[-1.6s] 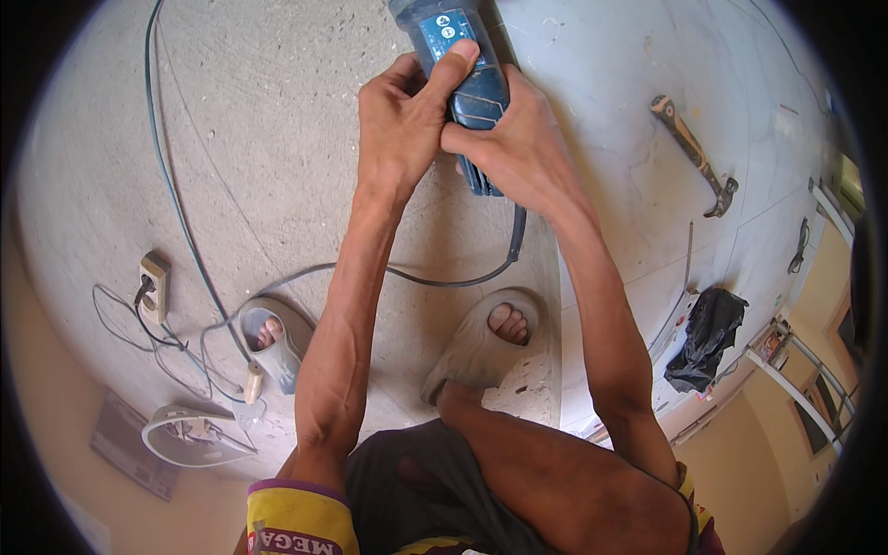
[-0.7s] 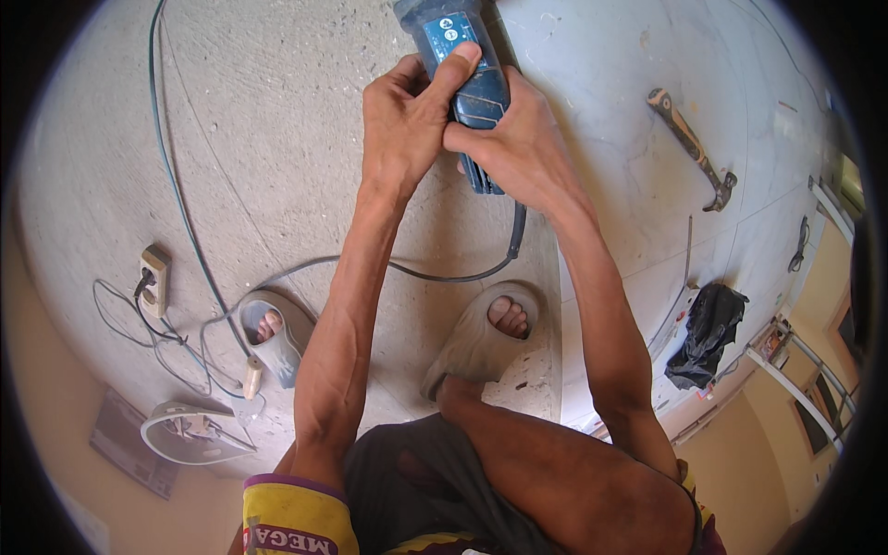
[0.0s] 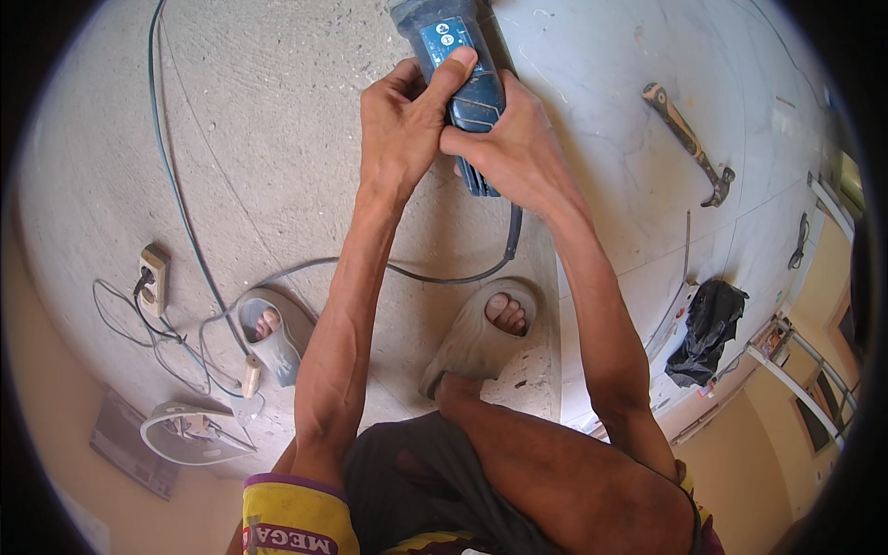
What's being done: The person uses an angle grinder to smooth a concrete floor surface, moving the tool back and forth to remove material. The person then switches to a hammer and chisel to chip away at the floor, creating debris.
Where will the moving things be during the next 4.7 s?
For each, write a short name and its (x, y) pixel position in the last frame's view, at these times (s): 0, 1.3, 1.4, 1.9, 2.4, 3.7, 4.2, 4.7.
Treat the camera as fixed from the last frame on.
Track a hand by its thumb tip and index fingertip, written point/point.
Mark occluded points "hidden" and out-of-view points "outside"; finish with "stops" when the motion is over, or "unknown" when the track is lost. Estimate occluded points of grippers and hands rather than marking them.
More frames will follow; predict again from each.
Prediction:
blue angle grinder: (463, 76) (469, 86) (469, 88) (470, 95) (472, 100) (475, 114) (477, 121) (476, 126)
left hand: (466, 56)/(458, 77) (472, 70)/(465, 94) (473, 72)/(466, 95) (474, 79)/(465, 104) (477, 84)/(467, 107) (481, 101)/(471, 120) (481, 110)/(473, 120) (482, 115)/(473, 130)
right hand: (436, 137)/(467, 104) (442, 150)/(474, 115) (444, 151)/(475, 116) (445, 158)/(477, 121) (446, 164)/(477, 126) (448, 178)/(481, 141) (450, 185)/(483, 145) (452, 189)/(485, 152)

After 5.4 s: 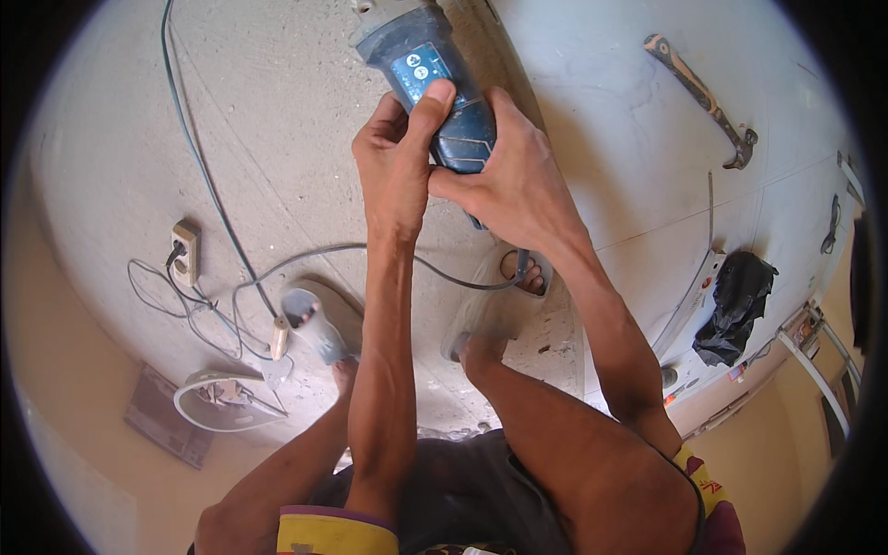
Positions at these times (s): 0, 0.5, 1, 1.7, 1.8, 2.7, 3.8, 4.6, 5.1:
blue angle grinder: (437, 97) (467, 108) (487, 93) (492, 94) (491, 96) (487, 94) (473, 94) (485, 101) (492, 105)
left hand: (438, 89)/(443, 94) (466, 100)/(478, 107) (485, 83)/(489, 100) (486, 83)/(493, 97) (483, 82)/(493, 96) (485, 79)/(491, 96) (472, 87)/(477, 97) (484, 90)/(488, 102) (490, 94)/(491, 105)
right hand: (431, 176)/(473, 123) (456, 197)/(504, 142) (468, 163)/(504, 122) (472, 156)/(505, 117) (471, 156)/(503, 116) (467, 160)/(503, 125) (464, 171)/(504, 128) (469, 170)/(507, 123) (471, 175)/(507, 126)

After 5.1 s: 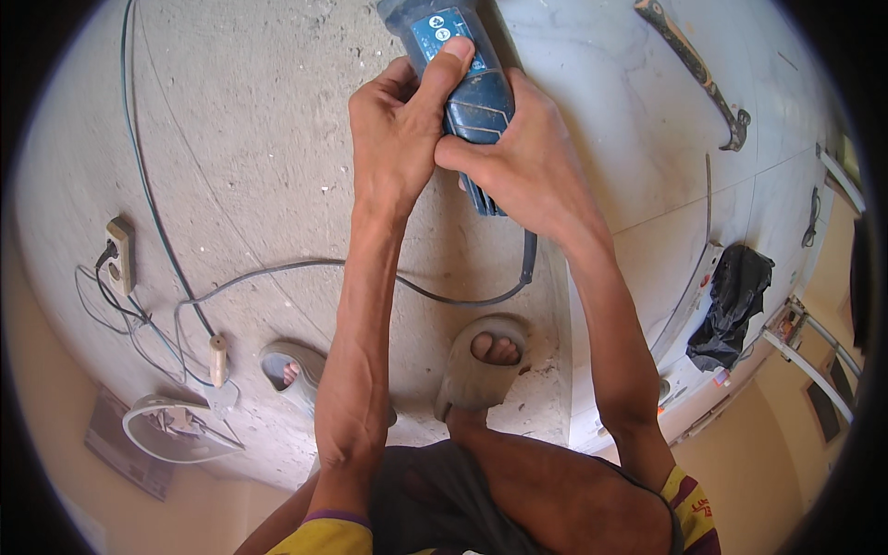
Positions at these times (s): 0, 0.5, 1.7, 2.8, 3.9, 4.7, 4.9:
blue angle grinder: (462, 69) (466, 77) (472, 95) (480, 106) (487, 124) (496, 137) (496, 139)
left hand: (462, 46)/(461, 74) (465, 56)/(464, 80) (475, 72)/(471, 96) (482, 88)/(475, 108) (493, 106)/(483, 126) (499, 123)/(486, 140) (498, 126)/(486, 142)
right hand: (435, 151)/(478, 102) (436, 156)/(479, 112) (443, 173)/(484, 135) (450, 184)/(489, 147) (458, 200)/(495, 156) (467, 211)/(500, 168) (466, 213)/(499, 169)

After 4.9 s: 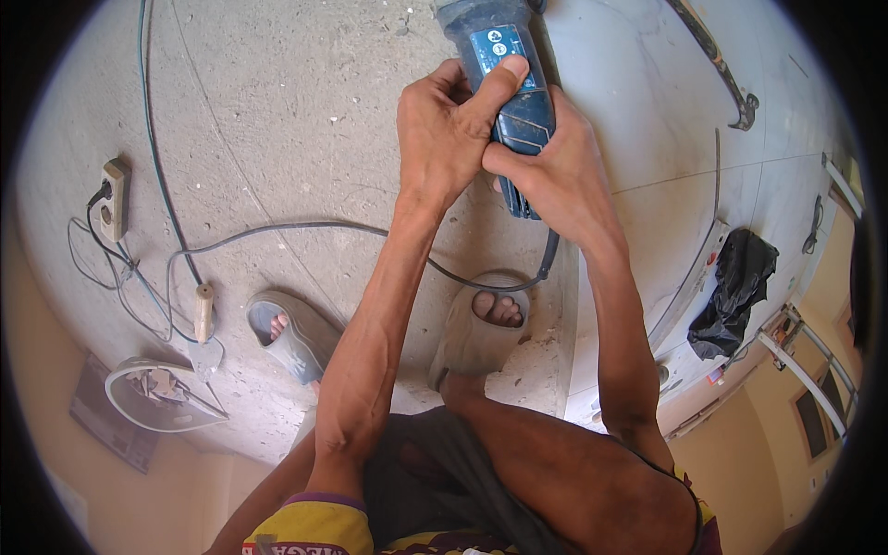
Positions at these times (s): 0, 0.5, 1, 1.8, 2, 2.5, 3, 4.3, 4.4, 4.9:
blue angle grinder: (512, 83) (513, 90) (507, 94) (478, 85) (499, 99) (522, 110) (524, 103) (525, 114) stops
left hand: (516, 64)/(501, 89) (519, 71)/(503, 92) (517, 83)/(503, 98) (487, 79)/(482, 91) (510, 91)/(501, 101) (531, 99)/(519, 120) (534, 92)/(522, 110) (532, 100)/(519, 121) stops
right hand: (479, 152)/(512, 118) (481, 159)/(513, 122) (479, 168)/(519, 131) (456, 173)/(505, 136) (472, 180)/(522, 142) (488, 184)/(527, 146) (493, 177)/(527, 141) (494, 184)/(529, 148) stops

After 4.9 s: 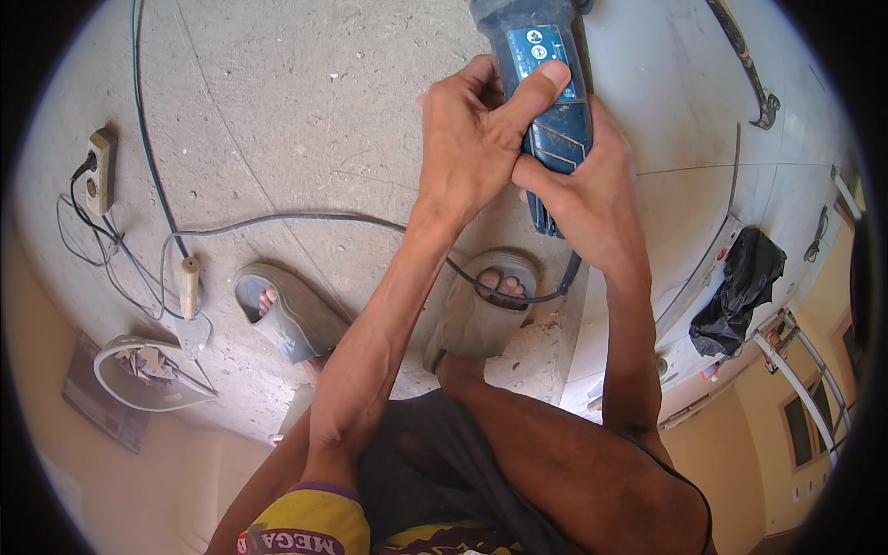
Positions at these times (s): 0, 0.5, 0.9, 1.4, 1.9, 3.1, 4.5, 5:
blue angle grinder: (548, 86) (547, 90) (548, 93) (549, 100) (549, 106) (553, 123) (503, 179) (376, 305)
left hand: (560, 71)/(537, 93) (560, 79)/(537, 99) (559, 82)/(537, 101) (560, 89)/(535, 108) (559, 97)/(534, 120) (563, 119)/(543, 129) unknown
right hand: (509, 155)/(548, 120) (509, 160)/(549, 122) (510, 164)/(547, 125) (509, 171)/(547, 127) (511, 178)/(545, 136) (514, 196)/(549, 149) (372, 209)/(412, 136) (321, 544)/(281, 454)

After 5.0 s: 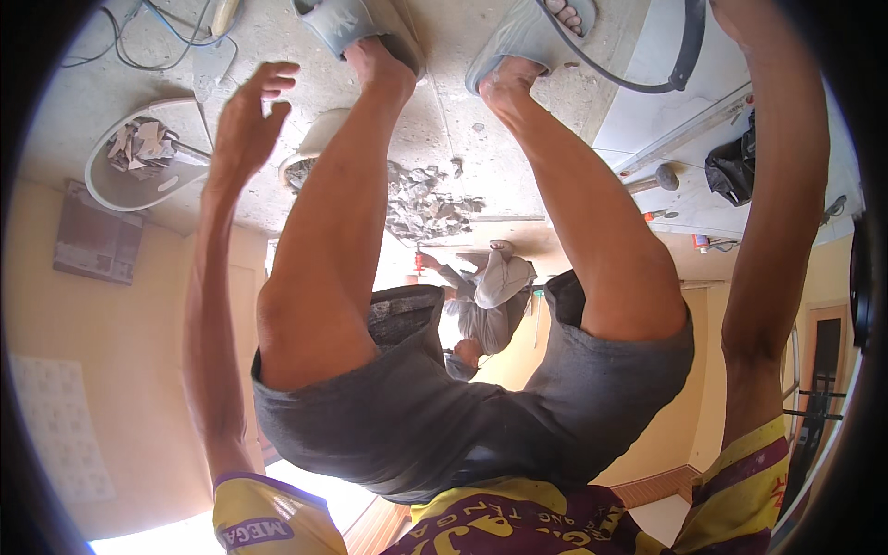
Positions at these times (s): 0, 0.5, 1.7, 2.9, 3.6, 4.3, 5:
left hand: (283, 104)/(294, 67) (337, 160)/(342, 144) (221, 162)/(226, 167) outside outside outside outside
right hand: outside (438, 33)/outside (503, 59)/(542, 4) outside outside outside outside

